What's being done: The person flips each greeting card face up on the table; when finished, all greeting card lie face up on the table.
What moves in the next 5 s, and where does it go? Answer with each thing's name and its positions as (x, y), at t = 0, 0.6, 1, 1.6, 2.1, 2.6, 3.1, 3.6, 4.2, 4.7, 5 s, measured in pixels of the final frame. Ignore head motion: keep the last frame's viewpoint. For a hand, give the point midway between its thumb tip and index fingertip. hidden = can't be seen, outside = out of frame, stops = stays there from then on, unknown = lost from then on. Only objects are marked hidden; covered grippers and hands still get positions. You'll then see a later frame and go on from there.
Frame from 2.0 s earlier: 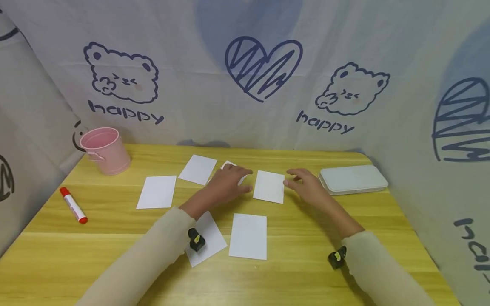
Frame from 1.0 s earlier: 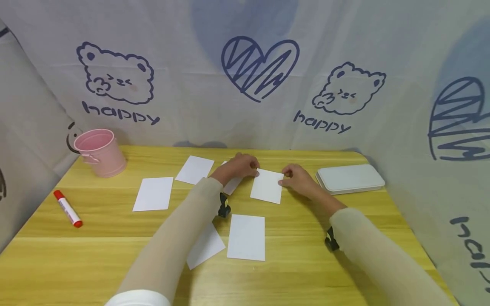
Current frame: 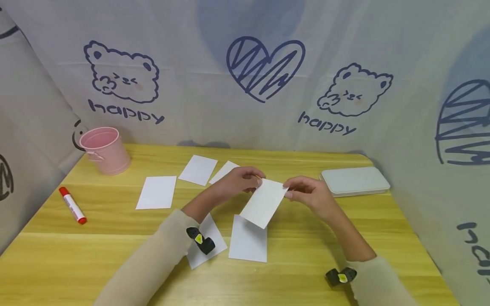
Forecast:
dark floral greeting card with white back: (264, 202) (272, 190) (271, 195) (270, 199) (280, 196) (281, 177) (278, 189) (281, 184) stops
left hand: (261, 177) (254, 180) (251, 182) (262, 175) (270, 173) (260, 176) (265, 172) (267, 169) (268, 171) (265, 169) (252, 191)
right hand: (282, 189) (291, 178) (289, 180) (286, 181) (286, 179) (297, 171) (291, 174) (289, 171) (289, 171) (287, 172) (274, 194)

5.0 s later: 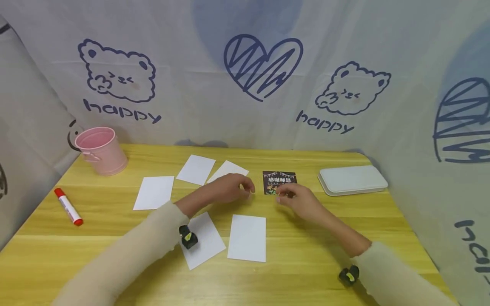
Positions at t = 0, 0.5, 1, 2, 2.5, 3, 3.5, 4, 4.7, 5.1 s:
white greeting card with red calligraphy: (247, 238) (247, 237) (247, 238) (249, 221) (251, 224) (261, 205) (255, 212) (260, 219) (258, 210) (265, 207)
left hand: (250, 191) (236, 216) (236, 216) (244, 191) (247, 193) (244, 190) (244, 187) (251, 191) (248, 194) (246, 194)
right hand: (272, 193) (258, 218) (258, 221) (266, 209) (266, 209) (277, 190) (265, 196) (265, 195) (268, 188) (275, 190)

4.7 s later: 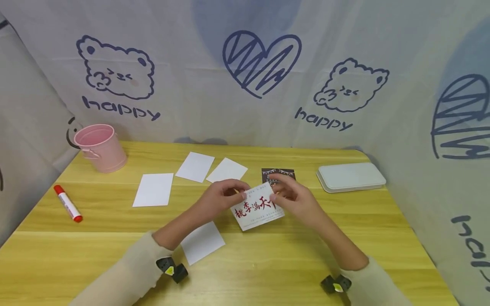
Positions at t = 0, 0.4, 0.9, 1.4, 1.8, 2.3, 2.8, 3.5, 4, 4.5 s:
white greeting card with red calligraphy: (257, 207) (262, 205) (282, 219) (286, 211) (286, 212) (282, 213) stops
white birthday greeting card: (227, 172) (227, 172) (227, 172) (227, 172) (227, 172) (227, 172) (225, 175) (225, 176) (222, 172) (227, 194)
left hand: (247, 191) (245, 191) (262, 201) (266, 196) (267, 195) (233, 165) (225, 159) (224, 161) (226, 152) (233, 167)
right hand: (267, 185) (274, 187) (290, 202) (293, 197) (293, 197) (266, 175) (243, 166) (240, 168) (241, 164) (249, 183)

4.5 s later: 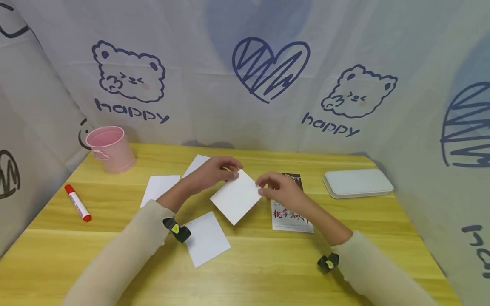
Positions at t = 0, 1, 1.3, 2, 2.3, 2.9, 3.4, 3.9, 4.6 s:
white birthday greeting card: (237, 196) (254, 209) (263, 197) (262, 226) (261, 205) (258, 207) (261, 205) (251, 188) (247, 181)
left hand: (240, 171) (248, 186) (248, 187) (257, 192) (251, 186) (251, 191) (247, 190) (236, 172) (234, 169)
right hand: (256, 186) (271, 196) (279, 184) (260, 198) (272, 187) (269, 187) (269, 188) (260, 174) (256, 171)

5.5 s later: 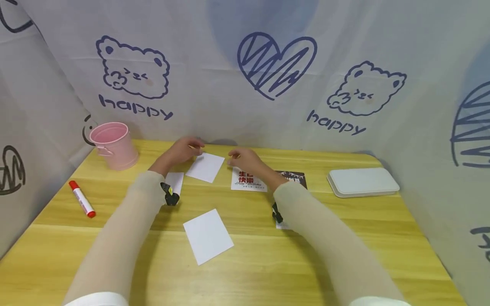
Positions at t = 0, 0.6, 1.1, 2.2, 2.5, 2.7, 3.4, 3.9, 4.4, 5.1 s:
white greeting card with red calligraphy: (205, 167) (205, 166) (204, 166) (234, 203) (239, 212) (237, 218) (247, 192) (248, 221) (247, 203) (247, 215)
left hand: (204, 150) (202, 153) (202, 152) (224, 180) (230, 186) (232, 189) (231, 179) (240, 188) (235, 181) (242, 192)
right hand: (227, 158) (221, 159) (221, 158) (249, 185) (253, 196) (253, 201) (264, 178) (248, 193) (258, 180) (248, 189)

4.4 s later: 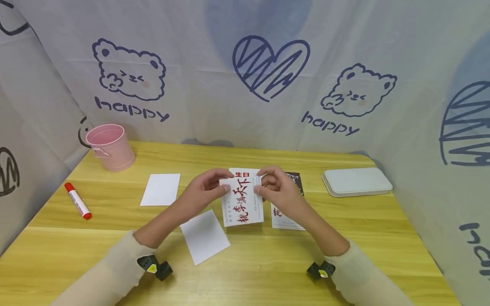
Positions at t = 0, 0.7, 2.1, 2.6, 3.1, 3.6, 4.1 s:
white greeting card with red calligraphy: (242, 201) (242, 213) (244, 211) (243, 210) (243, 215) stops
left hand: (231, 181) (238, 192) (230, 196) (229, 196) (207, 195) (186, 218) (184, 220)
right hand: (254, 180) (244, 189) (256, 199) (255, 199) (240, 198) (207, 209) (207, 211)

